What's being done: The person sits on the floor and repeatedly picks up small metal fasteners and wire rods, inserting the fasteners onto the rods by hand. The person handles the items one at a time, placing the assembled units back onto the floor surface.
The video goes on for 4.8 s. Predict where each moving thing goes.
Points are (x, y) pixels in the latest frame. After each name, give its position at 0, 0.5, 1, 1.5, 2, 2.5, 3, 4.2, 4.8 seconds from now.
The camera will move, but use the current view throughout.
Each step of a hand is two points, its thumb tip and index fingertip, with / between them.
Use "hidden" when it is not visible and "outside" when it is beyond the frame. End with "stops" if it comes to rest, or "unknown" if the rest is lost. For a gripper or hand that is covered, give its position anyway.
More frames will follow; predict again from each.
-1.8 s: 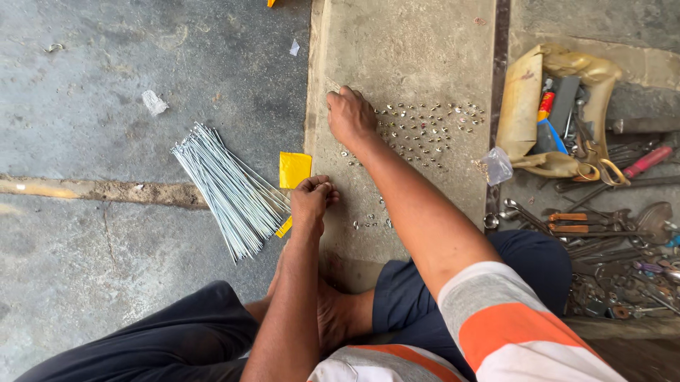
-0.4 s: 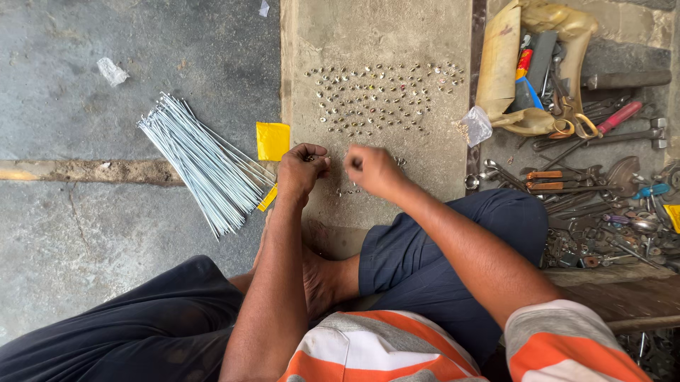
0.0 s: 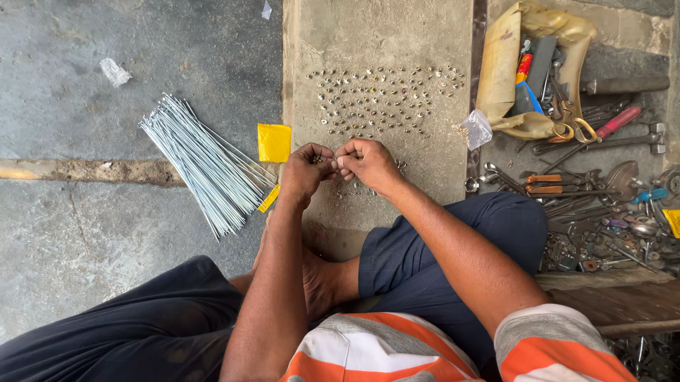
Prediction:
handful of small metal spoke nipples: (318, 160) (311, 161) (305, 161) (309, 160) (322, 174) (322, 177) (307, 160) (317, 173) (317, 167)
small metal fastener: (335, 162) (326, 121) (321, 97) hidden hidden hidden hidden hidden hidden
small metal fastener: hidden hidden hidden (336, 190) (333, 163) (328, 163) (332, 113) hidden hidden
small metal fastener: hidden hidden hidden hidden hidden hidden hidden (343, 157) (324, 157)
left hand: (334, 163)/(331, 158) (308, 157)/(314, 149) (301, 144)/(305, 150) (306, 149)/(306, 147) (329, 162)/(330, 167) (324, 160)/(333, 166) (305, 151)/(310, 149) (320, 160)/(323, 164) (318, 154)/(327, 161)
right hand: (340, 160)/(338, 158) (327, 129)/(329, 127) (323, 104)/(326, 100) (339, 200)/(339, 191) (338, 161)/(339, 159) (336, 167)/(339, 162) (333, 119)/(336, 114) (346, 167)/(342, 162) (332, 160)/(334, 155)

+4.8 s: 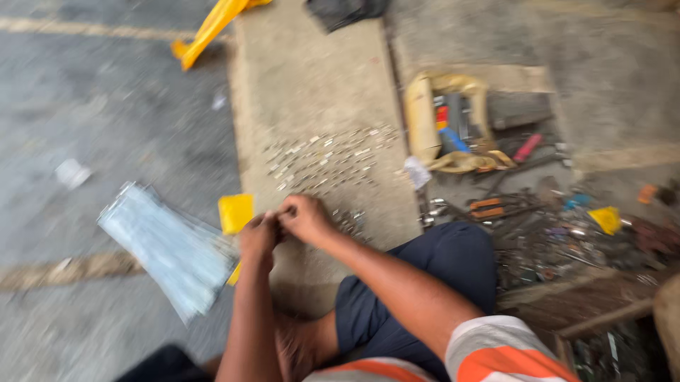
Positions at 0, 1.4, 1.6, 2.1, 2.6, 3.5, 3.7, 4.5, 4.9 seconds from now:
small metal fastener: hidden (313, 237) (295, 211) (282, 215) (270, 175) hidden hidden hidden hidden
small metal fastener: hidden hidden hidden hidden hidden (322, 214) (322, 214) (277, 211) (278, 199)
right hand: (282, 216)/(284, 211) (317, 235)/(318, 231) (296, 212)/(296, 209) (288, 215)/(288, 210) (275, 177)/(274, 175) (327, 218)/(323, 211) (327, 217)/(326, 214) (280, 210)/(277, 208) (281, 200)/(280, 199)

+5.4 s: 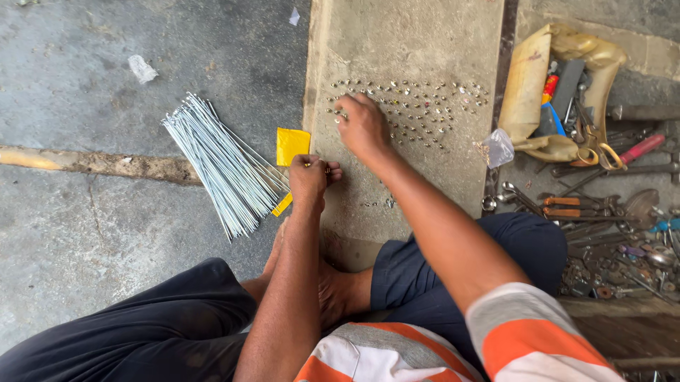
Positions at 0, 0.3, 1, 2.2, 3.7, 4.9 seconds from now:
handful of small metal spoke nipples: (324, 170) (329, 168) (336, 171) (340, 177) (321, 166) (331, 177)
small metal fastener: hidden (380, 174) (379, 165) (354, 174) hidden hidden
left hand: (321, 160)/(319, 158) (335, 158)/(332, 161) (345, 169)/(344, 165) (352, 175)/(352, 172) (322, 157)/(323, 153) (336, 159)/(339, 166)
right hand: (341, 119)/(342, 111) (385, 176)/(381, 169) (382, 169)/(381, 166) (358, 175)/(360, 174) (374, 158)/(374, 152) (346, 164)/(347, 160)

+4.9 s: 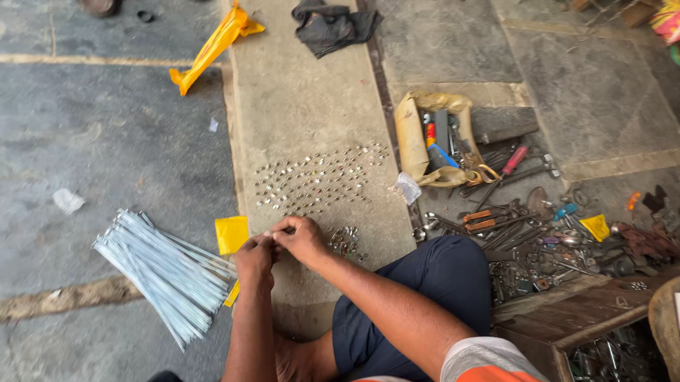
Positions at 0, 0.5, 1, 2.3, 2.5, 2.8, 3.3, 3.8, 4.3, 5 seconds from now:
handful of small metal spoke nipples: (268, 248) (262, 242) (259, 239) (267, 243) (258, 239) (256, 240) (260, 239) (272, 236) (272, 239) (256, 239)
small metal fastener: (270, 235) (274, 207) hidden hidden hidden hidden hidden hidden hidden hidden
small metal fastener: hidden hidden hidden (277, 228) (280, 217) (256, 192) hidden hidden hidden hidden
small metal fastener: hidden hidden hidden hidden hidden hidden (319, 232) (300, 228) (281, 231) (288, 217)
left hand: (269, 230)/(274, 236) (260, 236)/(266, 231) (260, 231)/(261, 229) (269, 231)/(274, 230) (255, 233)/(257, 227) (248, 231)/(253, 229) (265, 227)/(264, 231) (279, 234)/(280, 229) (285, 235)/(279, 232) (249, 232)/(254, 227)
right hand: (276, 232)/(277, 229) (275, 214)/(277, 212) (302, 219)/(300, 215) (283, 225)/(281, 222) (282, 218)/(283, 215) (261, 206)/(261, 202) (326, 236)/(322, 230) (305, 234)/(305, 231) (288, 232)/(285, 229) (290, 220)/(291, 215)

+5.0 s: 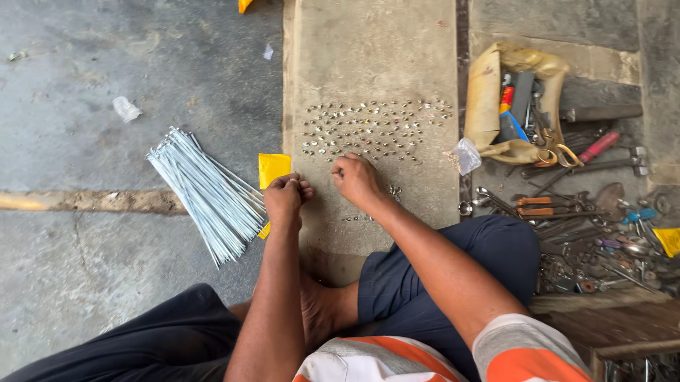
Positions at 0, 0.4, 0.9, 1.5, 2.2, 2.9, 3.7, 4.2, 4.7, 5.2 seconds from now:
handful of small metal spoke nipples: (299, 188) (297, 188) (305, 190) (318, 194) (309, 196) (311, 191) (320, 194) (327, 205) (328, 202) (325, 197)
small metal fastener: (335, 173) (326, 160) hidden hidden hidden hidden hidden hidden hidden hidden
small metal fastener: hidden hidden (343, 215) (323, 185) (313, 154) hidden hidden hidden hidden hidden
small metal fastener: hidden hidden hidden hidden hidden (349, 214) (327, 186) (337, 198) (372, 175) (379, 171)
left hand: (293, 180)/(298, 175) (297, 175)/(299, 178) (308, 178)/(307, 179) (321, 183)/(322, 189) (304, 188)/(311, 186) (314, 183)/(311, 180) (325, 184)/(324, 190) (336, 196)/(338, 202) (329, 197)/(340, 197) (332, 184)/(331, 191)
right hand: (336, 175)/(338, 171) (330, 168)/(330, 161) (348, 222)/(349, 216) (329, 185)/(326, 182) (318, 169)/(318, 165) (358, 218)/(356, 216) (332, 187)/(328, 183) (343, 197)/(342, 192) (370, 175)/(369, 174) (383, 179)/(382, 175)

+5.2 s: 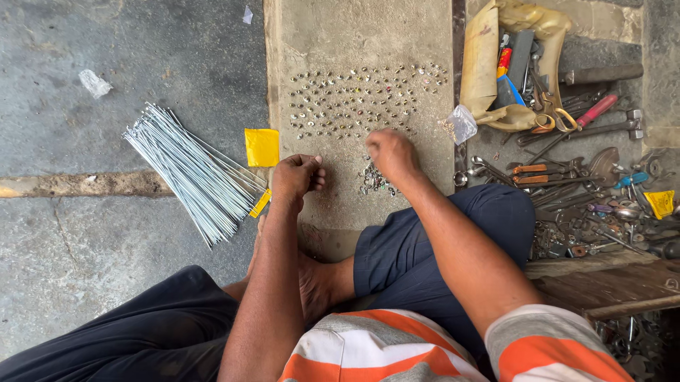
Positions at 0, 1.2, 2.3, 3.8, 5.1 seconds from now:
handful of small metal spoke nipples: (313, 171) (319, 178) (321, 175) (327, 174) (315, 168)
small metal fastener: hidden (327, 164) (396, 123) hidden hidden
small metal fastener: hidden hidden hidden (337, 162) (378, 132)
left hand: (320, 157)/(319, 164) (326, 163)/(328, 170) (321, 164)/(327, 165) (331, 161)/(334, 167) (317, 154)/(318, 157)
right hand: (374, 150)/(373, 146) (333, 163)/(335, 161) (397, 135)/(399, 132) (342, 160)/(341, 157) (376, 138)/(376, 135)

